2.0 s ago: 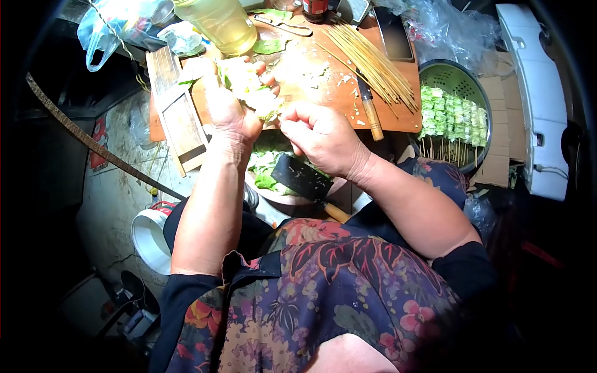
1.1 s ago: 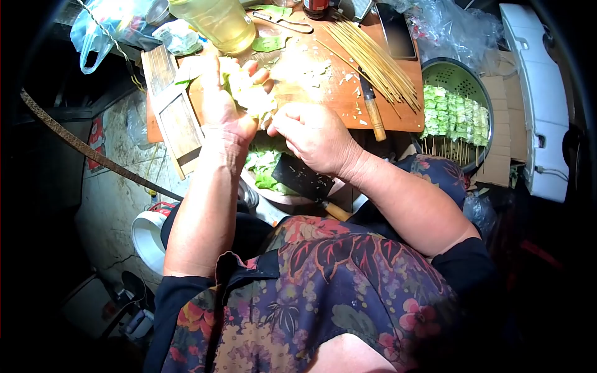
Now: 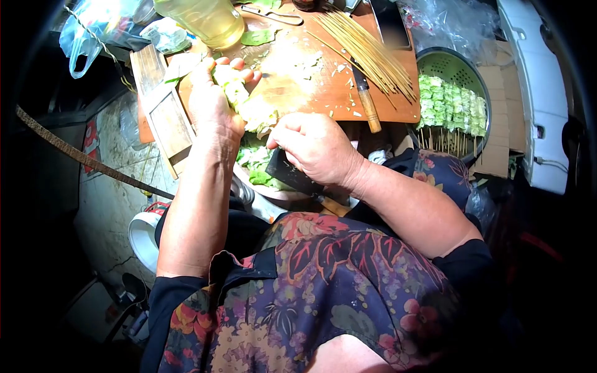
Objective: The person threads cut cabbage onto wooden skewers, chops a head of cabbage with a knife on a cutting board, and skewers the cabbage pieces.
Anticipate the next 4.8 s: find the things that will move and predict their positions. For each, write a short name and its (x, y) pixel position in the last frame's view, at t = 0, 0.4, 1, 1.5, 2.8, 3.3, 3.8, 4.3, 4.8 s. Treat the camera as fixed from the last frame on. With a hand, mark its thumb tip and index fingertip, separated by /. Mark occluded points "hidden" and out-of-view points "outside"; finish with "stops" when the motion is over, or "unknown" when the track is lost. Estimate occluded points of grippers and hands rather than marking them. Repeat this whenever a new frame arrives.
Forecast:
cabbage skewer: (244, 100) (250, 87) (253, 103) (252, 137) (282, 215) (280, 218) (264, 207) (268, 211) (252, 211)
small wooden-handled knife: (365, 96) (365, 96) (365, 93) (369, 96) (313, 253) (317, 251) (319, 246) (319, 245) (326, 234)
left hand: (210, 58)/(226, 60) (205, 60)/(227, 55) (219, 94)/(224, 84) (239, 138)/(232, 104) (298, 218)/(281, 204) (292, 219)/(276, 204) (265, 215)/(237, 190) (271, 219)/(246, 196) (235, 219)/(220, 195)
right hand: (273, 132)/(272, 148) (285, 121)/(281, 135) (354, 106)/(365, 96) (372, 113)/(378, 101) (322, 255)/(319, 228) (322, 253)/(318, 225) (324, 248)/(323, 225) (318, 248)/(320, 225) (326, 237)/(328, 220)

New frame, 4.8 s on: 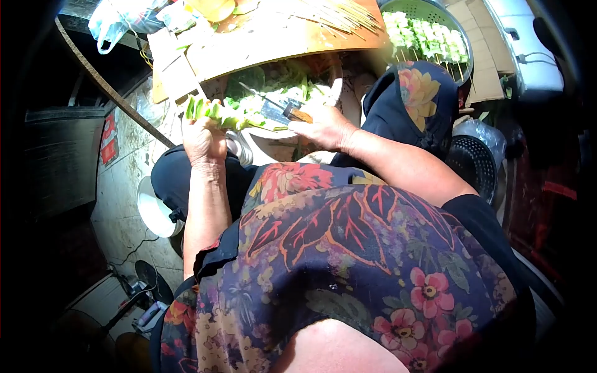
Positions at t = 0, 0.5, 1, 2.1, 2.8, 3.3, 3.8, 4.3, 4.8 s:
cabbage skewer: (228, 116) (248, 114) (250, 113) (248, 108) (284, 27) (427, 37) (420, 38) hidden hidden
small wooden-handled knife: (280, 106) (265, 111) (264, 110) (313, 103) stops
left hand: (211, 120)/(201, 100) (237, 117)/(234, 99) (245, 117)/(238, 99) (231, 109)/(233, 97) (239, 98)/(240, 92) (252, 103)/(252, 95) (263, 99)/(260, 92) (206, 121)/(205, 104) (231, 241)/(228, 240)
right hand: (290, 126)/(297, 122) (279, 134)/(283, 121) (277, 133)/(284, 122) (315, 119)/(317, 106) (321, 77)/(313, 78) (431, 63)/(430, 65) (427, 67)/(424, 67) (424, 59)/(426, 62) (345, 26)/(339, 33)

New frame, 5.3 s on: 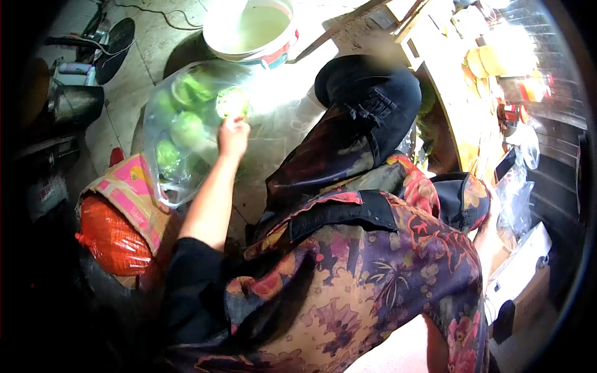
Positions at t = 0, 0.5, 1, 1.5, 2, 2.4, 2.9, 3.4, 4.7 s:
wooden-handled cleaver: (401, 148) (401, 148) (401, 148) (401, 148) (401, 148) (401, 147) (403, 146) (470, 159) (478, 128)
head of cabbage: (233, 104) (231, 104) (237, 106) (234, 113) (255, 51) (501, 82) (477, 97) (473, 104) (484, 119)
left hand: (244, 125)/(241, 118) (239, 111)/(213, 101) (252, 111)/(223, 99) (226, 111)/(222, 113) (218, 55)/(233, 47) (497, 94)/(499, 53) (464, 111)/(474, 78) (471, 97)/(473, 71) (493, 109)/(476, 105)
right hand: (487, 189)/(481, 186) (488, 207)/(483, 205) (489, 210)/(484, 207) (488, 206)/(487, 206) (409, 190)/(408, 181) (388, 195)/(391, 181) (398, 180)/(395, 166) (470, 200)/(469, 190) (467, 168)/(475, 160)

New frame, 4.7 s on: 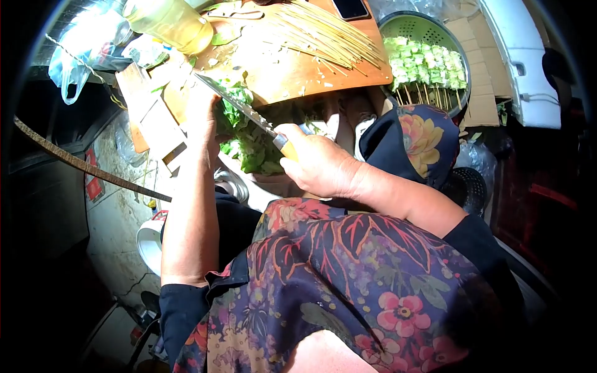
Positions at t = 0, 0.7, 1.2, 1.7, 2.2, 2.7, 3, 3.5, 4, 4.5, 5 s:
wooden-handled cleaver: (243, 108) (227, 83) (243, 98) (254, 110) (269, 105) (271, 95) (275, 70) (211, 78) stops
head of cabbage: (227, 103) (228, 95) (228, 96) (206, 110) (200, 117) (198, 96) (213, 90) (246, 73) (254, 83) (262, 101) (263, 104)
left hand: (213, 81)/(224, 86) (214, 92)/(221, 93) (212, 90)/(218, 92) (185, 101)/(200, 102) (189, 106)/(195, 106) (180, 105)/(181, 89) (200, 118)/(187, 70) (219, 86)/(221, 57) (223, 92)/(233, 68) (232, 116)/(239, 85) (238, 126)/(242, 88)
right hand: (285, 162)/(282, 130) (254, 126)/(255, 114) (268, 139)/(272, 134) (285, 150)/(288, 145) (310, 145)/(311, 127) (316, 141)/(314, 117) (302, 103)/(297, 86) (252, 83)/(262, 45) (259, 83)/(260, 59) (261, 102)/(260, 74) (263, 103)/(263, 77)

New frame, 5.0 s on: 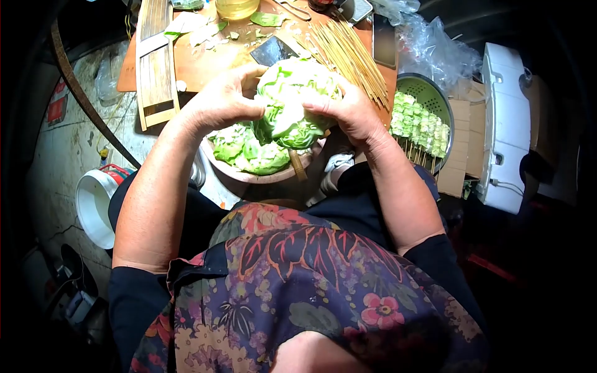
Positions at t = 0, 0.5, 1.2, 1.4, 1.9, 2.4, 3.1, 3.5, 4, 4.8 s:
head of cabbage: (296, 103) (296, 102) (296, 98) (296, 97) (304, 112) (296, 120) (285, 127) (285, 154) (263, 161) (261, 107)
left hand: (262, 111)/(277, 76) (276, 137)/(279, 76) (250, 109)/(277, 65) (245, 101)/(274, 64) (237, 88)/(254, 63) (251, 103)/(268, 83) (250, 85)/(253, 90) (247, 150)/(257, 137) (258, 179)/(268, 120) (247, 145)/(256, 63)
right hand: (306, 102)/(306, 77) (309, 100)/(306, 77) (313, 95)/(308, 76) (316, 94)/(310, 73) (345, 105)/(307, 75) (321, 112)/(298, 94) (306, 126)/(296, 98) (316, 153)/(284, 112) (273, 174)/(266, 132) (299, 99)/(266, 105)

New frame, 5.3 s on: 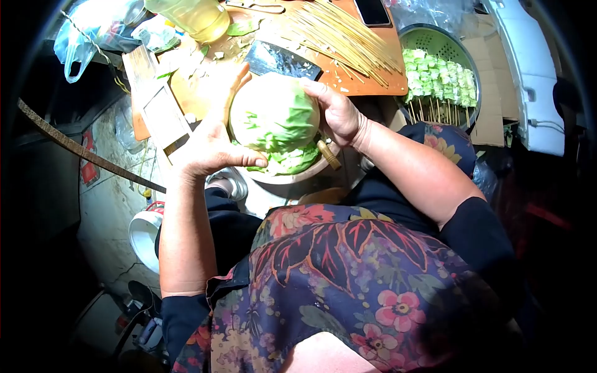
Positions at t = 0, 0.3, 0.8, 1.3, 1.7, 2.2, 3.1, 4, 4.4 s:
wooden-handled cleaver: (284, 63) (284, 63) (284, 63) (284, 63) (284, 63) (284, 63) (284, 63) (291, 64) (269, 64)
head of cabbage: (273, 114) (277, 111) (272, 111) (272, 112) (249, 95) (255, 83) (252, 86) (224, 80) (243, 72)
left hand: (270, 163)/(243, 67) (251, 138)/(249, 71) (263, 120)/(258, 84) (274, 118)/(256, 85) (239, 97)/(245, 80) (279, 128)/(217, 56) (236, 123)/(230, 67) (198, 70)/(219, 80) (227, 74)/(245, 99)
right hand: (303, 81)/(272, 88) (308, 72)/(275, 84) (288, 84)/(285, 72) (285, 104)/(288, 96) (280, 172)/(279, 166) (297, 101)/(277, 75) (298, 119)/(292, 50) (330, 102)/(335, 89) (312, 123)/(309, 96)

